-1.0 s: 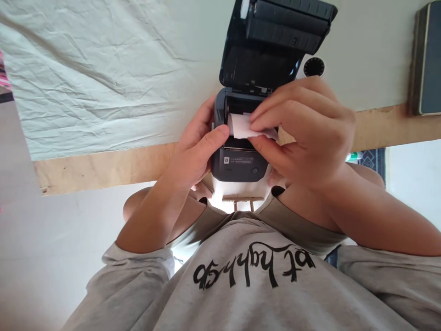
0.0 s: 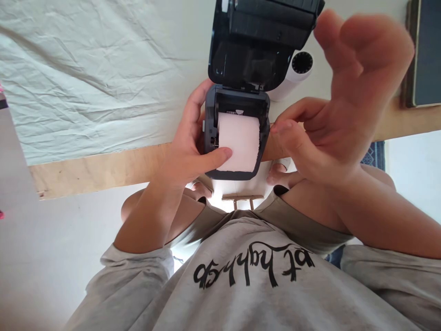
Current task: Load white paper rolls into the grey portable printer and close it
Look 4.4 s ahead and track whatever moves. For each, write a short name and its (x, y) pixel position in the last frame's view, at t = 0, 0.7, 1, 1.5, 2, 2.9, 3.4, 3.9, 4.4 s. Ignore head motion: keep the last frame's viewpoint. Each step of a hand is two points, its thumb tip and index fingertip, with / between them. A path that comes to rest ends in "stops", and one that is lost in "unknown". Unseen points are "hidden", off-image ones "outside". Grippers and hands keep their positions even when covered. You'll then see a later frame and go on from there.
white paper roll with narrow core: (239, 135) (235, 164) (234, 166) (234, 166) (234, 163) (237, 160) (237, 158) (237, 156) (239, 139)
left hand: (234, 155)/(219, 83) (230, 147)/(215, 87) (234, 149)/(213, 85) (230, 145)/(214, 86) (231, 137)/(214, 85) (197, 111)/(209, 84) (205, 122)/(211, 82) (205, 121)/(213, 83) (206, 109)/(220, 79)

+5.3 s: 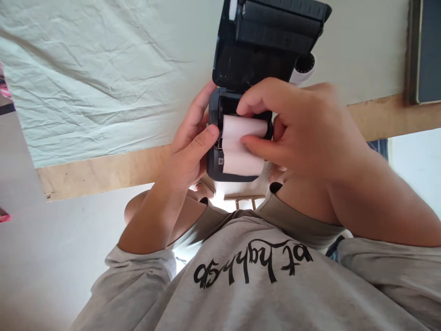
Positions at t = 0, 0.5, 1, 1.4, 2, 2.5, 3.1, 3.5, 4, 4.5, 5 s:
white paper roll with narrow core: (243, 134) (422, 21) (368, 49) (349, 51) stops
right hand: (252, 139)/(248, 122) (421, 13)/(393, 42) (333, 70)/(347, 50) (329, 82)/outside (394, 63)/(380, 49) (295, 141)/(297, 137) (299, 137)/(293, 141) (337, 124)/(306, 146) (337, 159)/(360, 175) (317, 169)/(330, 172) (312, 175)/(329, 177)

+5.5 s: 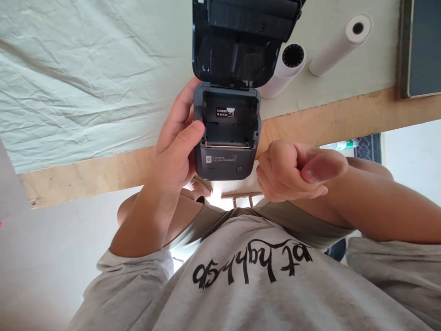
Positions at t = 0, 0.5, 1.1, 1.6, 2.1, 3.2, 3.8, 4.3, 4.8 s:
white paper roll with wide black core: (285, 69) (285, 69) (292, 62) (288, 90) (286, 96) hidden (225, 118) (222, 135) (227, 137)
left hand: (191, 122)/(209, 79) (204, 115)/(213, 81) (204, 114)/(213, 81) (194, 110)/(211, 81) (197, 116)/(210, 78) (198, 111)/(211, 80) (198, 115)/(210, 83) (221, 152)/(202, 78) (223, 158)/(204, 82)
right hand: (298, 185)/(321, 190) (319, 78)/(352, 62) (284, 85)/(284, 50) (269, 118)/(301, 53) (282, 102)/(291, 61) unknown

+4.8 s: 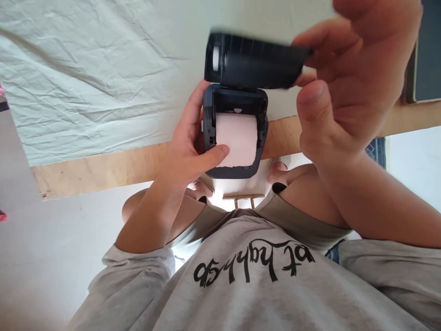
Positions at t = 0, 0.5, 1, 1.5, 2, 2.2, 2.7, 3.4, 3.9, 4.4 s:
white paper roll with wide black core: (236, 134) (238, 157) (234, 159) (233, 160) (236, 158) (237, 159) (236, 159) (236, 157) (239, 154) (239, 152)
left hand: (231, 155)/(217, 81) (228, 152)/(212, 81) (224, 139)/(215, 82) (226, 138)/(213, 83) (225, 152)/(213, 84) (223, 138)/(214, 84) (223, 139)/(215, 84) (205, 122)/(215, 81) (208, 122)/(212, 81) (203, 118)/(213, 82)
right hand: (302, 94)/(292, 34) (262, 133)/(256, 108) (244, 141)/(246, 87) (279, 129)/(266, 79) (296, 193)/(298, 192) (285, 218)/(293, 225) (291, 211)/(295, 213) (290, 205)/(293, 203) (296, 218)/(304, 218) unknown

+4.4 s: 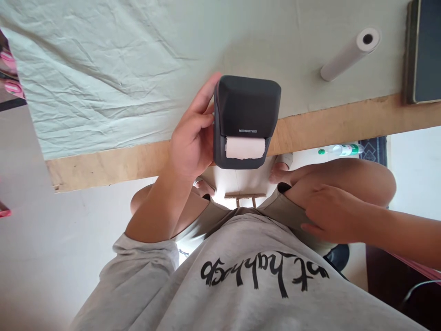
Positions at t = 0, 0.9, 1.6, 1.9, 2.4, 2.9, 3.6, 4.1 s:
white paper roll with narrow core: (350, 54) (350, 54) (350, 54) (350, 54) (350, 54) (350, 54) (353, 49) (437, 6)
white paper roll with wide black core: (245, 147) (249, 115) (246, 125) (395, 42) (317, 87) (298, 79) stops
left hand: (214, 113)/(225, 79) (224, 134)/(230, 78) (225, 133)/(225, 80) (225, 136)/(228, 79) stops

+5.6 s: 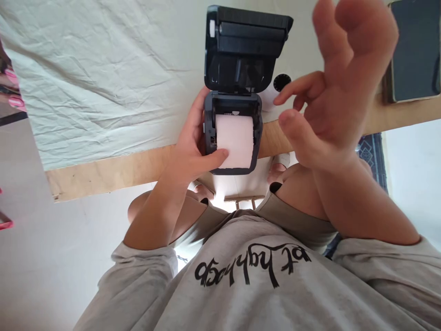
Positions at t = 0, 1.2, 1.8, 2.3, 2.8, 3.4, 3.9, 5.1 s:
white paper roll with narrow core: (235, 135) (237, 167) (230, 155) (224, 158) (231, 128) (235, 135) (374, 38) (328, 60)
left hand: (231, 155)/(215, 85) (228, 151)/(222, 99) (176, 103)/(219, 118) (189, 105)/(211, 124) (203, 116)/(218, 108) (209, 121)/(225, 110) (207, 113)/(220, 107) unknown

